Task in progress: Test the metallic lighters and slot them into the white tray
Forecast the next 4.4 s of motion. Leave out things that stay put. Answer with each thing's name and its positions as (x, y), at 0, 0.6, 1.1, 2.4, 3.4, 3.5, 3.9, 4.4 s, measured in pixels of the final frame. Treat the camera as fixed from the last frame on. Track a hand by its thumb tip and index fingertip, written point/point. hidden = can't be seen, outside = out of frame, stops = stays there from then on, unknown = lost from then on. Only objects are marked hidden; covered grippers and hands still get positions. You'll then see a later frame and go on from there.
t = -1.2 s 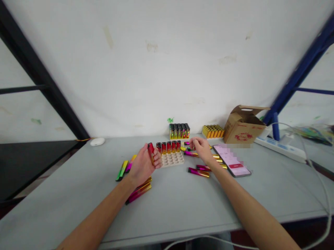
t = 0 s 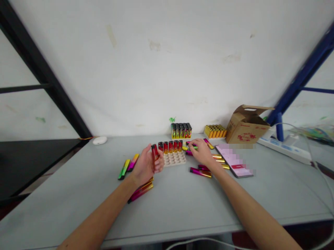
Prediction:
red-gold metallic lighter: (155, 154) (156, 157) (155, 158) (156, 155) (168, 159) (169, 159) (169, 157) (171, 151)
left hand: (153, 145)/(160, 156) (159, 147)/(158, 160) (158, 150)/(157, 160) (160, 150)/(159, 156) (175, 161)/(176, 158) (176, 162)/(177, 161) (174, 160)/(174, 163) (157, 150)/(154, 152)
right hand: (190, 146)/(188, 147) (187, 151)/(187, 147) (187, 151)/(187, 147) (187, 151)/(187, 148) (174, 154)/(173, 154) (174, 154)/(173, 154) (174, 152)/(174, 150) (170, 153)/(168, 150)

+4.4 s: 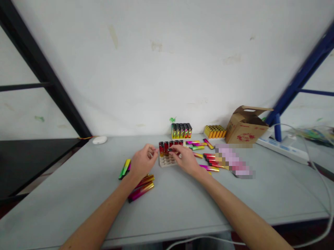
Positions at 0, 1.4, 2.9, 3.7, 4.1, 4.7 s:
purple-gold metallic lighter: (197, 155) hidden (195, 139) (197, 143) (199, 143) (194, 142)
left hand: (158, 150)/(155, 151) (160, 158)/(160, 153) (164, 163)/(161, 152) (164, 164)/(160, 150) (164, 163)/(159, 151) (163, 160)/(158, 150)
right hand: (170, 153)/(169, 149) (187, 144)/(184, 136) (195, 134)/(195, 136) (199, 133)/(195, 141) (200, 135)/(198, 142) (196, 134)/(191, 138)

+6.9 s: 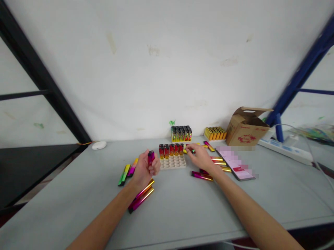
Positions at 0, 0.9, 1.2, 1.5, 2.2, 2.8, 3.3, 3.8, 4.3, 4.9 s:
purple-gold metallic lighter: (151, 159) (152, 159) (151, 159) (152, 159) (166, 162) (179, 148) (173, 152) stops
left hand: (153, 150)/(152, 165) (155, 153)/(153, 164) (154, 154)/(152, 163) (156, 153)/(154, 162) (171, 160)/(170, 159) (171, 161)/(170, 156) (154, 151)/(155, 152) (150, 151)/(151, 152) (153, 157)/(153, 154) (159, 161)/(155, 156)
right hand: (188, 151)/(185, 152) (188, 152)/(185, 154) (187, 153)/(185, 154) (188, 153)/(184, 153) (180, 153)/(177, 153) (183, 148)/(181, 145) (177, 154)/(176, 151) (177, 153)/(173, 148) (197, 148)/(192, 147) (192, 150)/(187, 149)

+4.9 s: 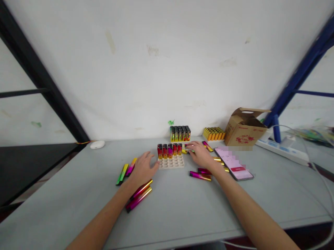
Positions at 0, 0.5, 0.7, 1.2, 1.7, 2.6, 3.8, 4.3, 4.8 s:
purple-gold metallic lighter: (170, 151) (170, 151) (170, 151) (170, 151) (170, 152) (160, 156) stops
purple-gold metallic lighter: (131, 167) (131, 167) (131, 167) (131, 167) (131, 167) (131, 167) (140, 162) (155, 149) (170, 158)
left hand: (157, 161)/(154, 156) (159, 163)/(154, 155) (160, 164)/(156, 155) (160, 164)/(159, 156) (160, 164)/(159, 156) (162, 166)/(159, 158) (144, 155)/(141, 156) (152, 150)/(151, 149) (166, 160)/(168, 173)
right hand: (190, 150)/(185, 149) (188, 154)/(184, 150) (185, 150)/(181, 142) (173, 151)/(169, 148) (170, 147)/(170, 146) (164, 155)/(160, 153) (186, 144)/(183, 140) (164, 163)/(165, 147) (168, 157)/(167, 159)

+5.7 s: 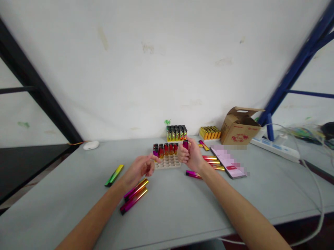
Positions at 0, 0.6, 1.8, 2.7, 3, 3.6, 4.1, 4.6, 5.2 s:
purple-gold metallic lighter: (185, 148) (186, 147) (170, 152) (143, 153) (145, 154) (148, 158) (150, 159) (158, 161) (164, 152)
left hand: (155, 155)/(160, 163) (157, 158)/(162, 164) (163, 162)/(165, 154) (151, 152)/(150, 152) (144, 147)/(151, 152) (150, 150)/(150, 160) (152, 150)/(154, 160) (162, 157)/(164, 156) (159, 155)/(158, 154)
right hand: (185, 135)/(188, 151) (184, 140)/(187, 149) (168, 150)/(166, 150) (181, 137)/(182, 149) (181, 137)/(179, 142) (184, 138)/(184, 145) (183, 138)/(182, 145) (172, 147)/(170, 151) (168, 151)/(168, 148)

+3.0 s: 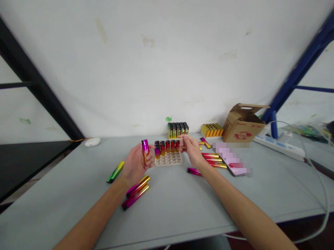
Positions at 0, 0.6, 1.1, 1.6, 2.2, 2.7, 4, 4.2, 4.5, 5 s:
purple-gold metallic lighter: (146, 151) (150, 155) (152, 156) (159, 158) (165, 150) (164, 151) stops
left hand: (145, 144)/(152, 149) (151, 147)/(151, 157) (153, 147)/(155, 157) (163, 154)/(165, 153) (160, 152)/(159, 151) (148, 147)/(149, 147) (154, 153)/(155, 147) (150, 151)/(154, 147) (137, 147)/(142, 144) (142, 153)/(138, 151)
right hand: (183, 134)/(180, 139) (185, 135)/(185, 142) (184, 135)/(183, 142) (173, 144)/(171, 148) (169, 148)/(169, 145) (168, 151)/(167, 145) (165, 152)/(162, 148) (167, 151)/(162, 147) (169, 153)/(163, 144) (193, 143)/(190, 141)

